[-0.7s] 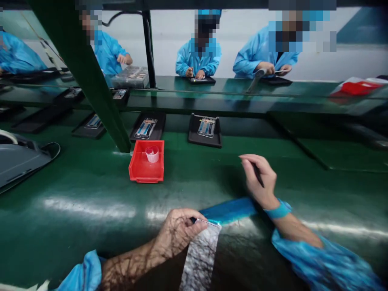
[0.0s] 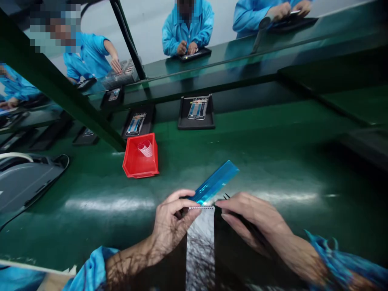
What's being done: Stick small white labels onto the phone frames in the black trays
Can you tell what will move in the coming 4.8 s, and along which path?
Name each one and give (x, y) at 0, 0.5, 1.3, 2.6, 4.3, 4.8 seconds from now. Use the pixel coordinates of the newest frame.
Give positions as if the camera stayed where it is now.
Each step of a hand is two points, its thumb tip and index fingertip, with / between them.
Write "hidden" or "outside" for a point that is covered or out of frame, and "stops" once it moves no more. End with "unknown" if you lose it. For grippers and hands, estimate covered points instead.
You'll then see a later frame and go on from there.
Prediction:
white label strip: (201, 241) (206, 238) (205, 231) (208, 234) (211, 244) (211, 241)
black tweezers: (246, 220) (243, 224) (236, 214) (243, 227) stops
left hand: (198, 212)/(200, 208) (199, 214)/(190, 197) (201, 212)/(203, 197) (203, 222)/(208, 209) (204, 236)/(210, 225) (205, 226)/(210, 219)
right hand: (225, 218)/(217, 208) (221, 220)/(216, 211) (228, 226)/(216, 218) (217, 223)/(210, 211) (216, 226)/(216, 226) (218, 223)/(218, 226)

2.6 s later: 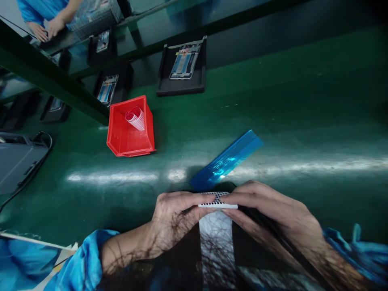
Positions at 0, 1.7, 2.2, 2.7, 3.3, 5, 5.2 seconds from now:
white label strip: (216, 230) (220, 244) (220, 241) (218, 248) (220, 250) (216, 248) (223, 245)
black tweezers: (270, 226) (268, 231) (272, 230) (271, 235) hidden hidden hidden
left hand: (209, 214)/(217, 199) (210, 232)/(219, 219) (212, 220)/(220, 212) unknown
right hand: (228, 214)/(220, 201) (227, 220)/(227, 221) (230, 218)/(230, 221) (233, 225)/(232, 228) (238, 231)/(234, 229) unknown

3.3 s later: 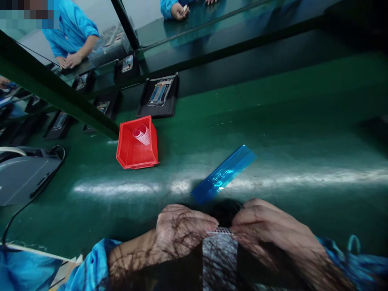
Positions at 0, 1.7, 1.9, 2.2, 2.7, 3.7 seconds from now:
white label strip: (219, 257) (216, 257) (222, 253) (215, 257) (205, 262) (216, 264)
blue film strip: (223, 174) (223, 174) (223, 174) (223, 174) (212, 182) (255, 232)
black tweezers: hidden hidden hidden hidden (236, 168) (334, 240)
left hand: (208, 234)/(220, 230) (214, 240)/(218, 240) (217, 239)/(222, 232) (217, 239)/(223, 231) (213, 234)/(221, 231) (215, 235)/(224, 234)

